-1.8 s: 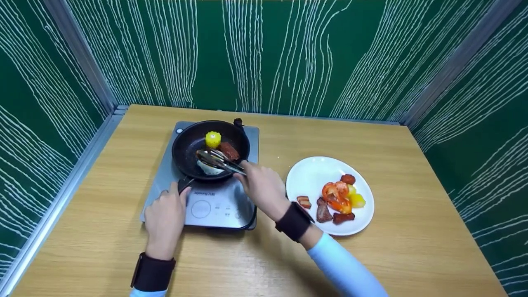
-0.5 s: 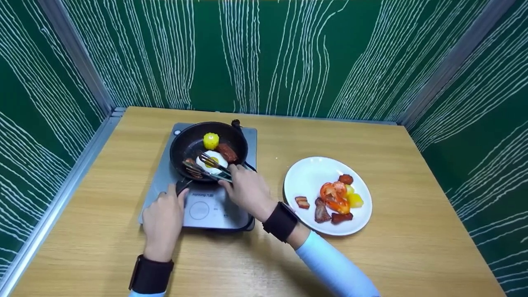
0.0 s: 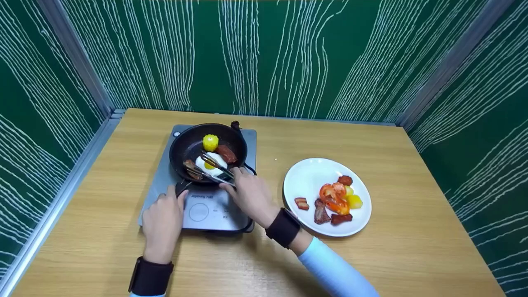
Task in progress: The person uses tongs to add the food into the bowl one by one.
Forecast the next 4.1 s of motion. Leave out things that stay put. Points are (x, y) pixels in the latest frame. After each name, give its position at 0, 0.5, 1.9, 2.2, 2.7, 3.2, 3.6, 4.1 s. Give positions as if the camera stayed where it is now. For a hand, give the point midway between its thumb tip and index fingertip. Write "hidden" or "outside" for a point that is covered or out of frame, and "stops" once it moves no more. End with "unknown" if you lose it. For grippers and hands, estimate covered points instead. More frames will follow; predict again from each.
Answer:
metal tongs: (211, 171) (231, 171) (318, 213) (318, 214) (317, 215) (318, 213) (316, 207) (289, 178)
small striped pork belly piece: (301, 203) (301, 203) (301, 203) (304, 202) (303, 203) (304, 201) (302, 194) (273, 167)
right hand: (238, 178) (257, 182) (341, 226) (341, 226) (340, 227) (341, 226) (339, 222) (315, 192)

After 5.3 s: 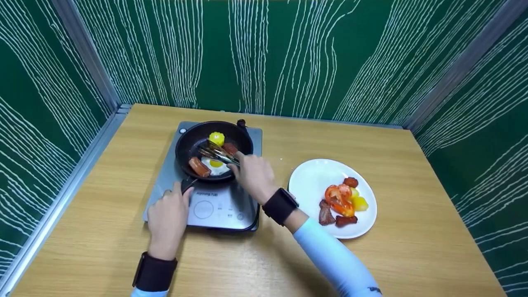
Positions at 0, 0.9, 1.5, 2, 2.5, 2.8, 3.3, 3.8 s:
metal tongs: (220, 156) (222, 159) (226, 164) (263, 181) (332, 200) (347, 212) stops
right hand: (243, 160) (244, 163) (252, 169) (288, 191) (351, 212) (369, 224) stops

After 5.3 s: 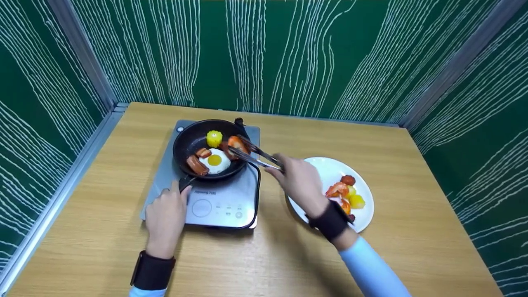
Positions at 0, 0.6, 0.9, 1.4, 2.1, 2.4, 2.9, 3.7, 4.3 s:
metal tongs: (257, 154) (232, 156) (231, 158) (230, 159) (248, 167) (280, 178) (350, 181) (354, 185) (353, 179)
orange shrimp: (237, 144) (217, 149) stops
pink-orange shrimp: (337, 189) (337, 189) (337, 189) (337, 189) (337, 189) (337, 189) (337, 189) (337, 189) (325, 187)
right hand: (280, 164) (255, 161) (254, 163) (255, 164) (271, 175) (300, 186) (369, 193) (374, 196) (372, 191)

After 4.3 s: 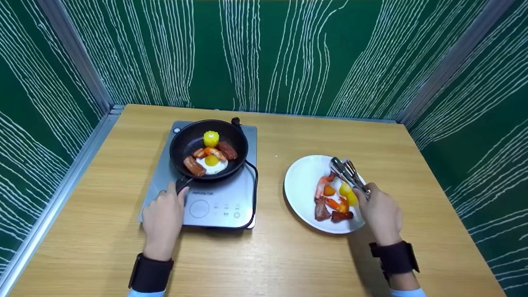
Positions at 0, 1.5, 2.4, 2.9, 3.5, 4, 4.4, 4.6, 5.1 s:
metal tongs: (351, 177) (242, 156) (230, 166) (234, 167) (257, 173) (314, 180) (318, 190) (315, 191) (311, 191)
reddish-brown chicken drumstick: (342, 170) (229, 147) (216, 164) stops
pink-orange shrimp: (323, 185) (307, 182) (307, 182) (307, 182) (307, 182) (307, 182) (307, 182) (300, 185) (297, 187)
right hand: (370, 188) (265, 166) (253, 172) (258, 174) (282, 184) (334, 195) (339, 206) (336, 205) (333, 205)

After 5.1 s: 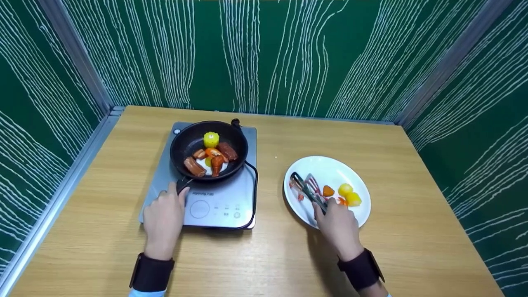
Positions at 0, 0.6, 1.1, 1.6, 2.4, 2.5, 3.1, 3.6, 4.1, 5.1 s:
metal tongs: (311, 191) (312, 194) (314, 191) (307, 177) (228, 149) (221, 151) (209, 164) (209, 167) (211, 167) (289, 180)
pink-orange shrimp: (297, 186) (299, 187) (300, 190) (289, 173) (209, 150) (205, 153) (199, 159) stops
right hand: (333, 205) (332, 206) (334, 203) (328, 191) (252, 161) (246, 162) (233, 169) (233, 173) (236, 175) (312, 192)

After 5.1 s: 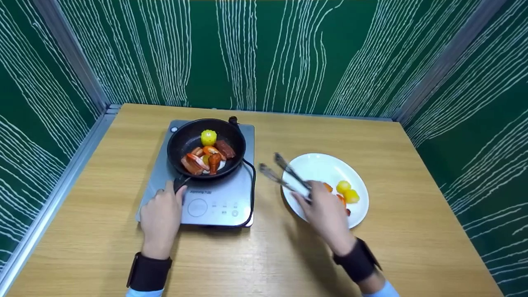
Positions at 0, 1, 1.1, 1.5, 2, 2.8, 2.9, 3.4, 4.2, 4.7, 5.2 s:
metal tongs: (287, 177) (365, 209) (366, 209) (370, 211) (346, 200) (260, 160) (253, 159) (248, 163) (246, 167) (264, 170) (334, 186)
small yellow food chunk: (351, 196) (354, 195) (356, 195) (361, 197) (336, 185) (244, 149) (238, 148) (226, 163) stops
right hand: (310, 190) (384, 224) (385, 225) (387, 227) (365, 214) (284, 174) (278, 172) (271, 175) (269, 176) (287, 182) (354, 199)

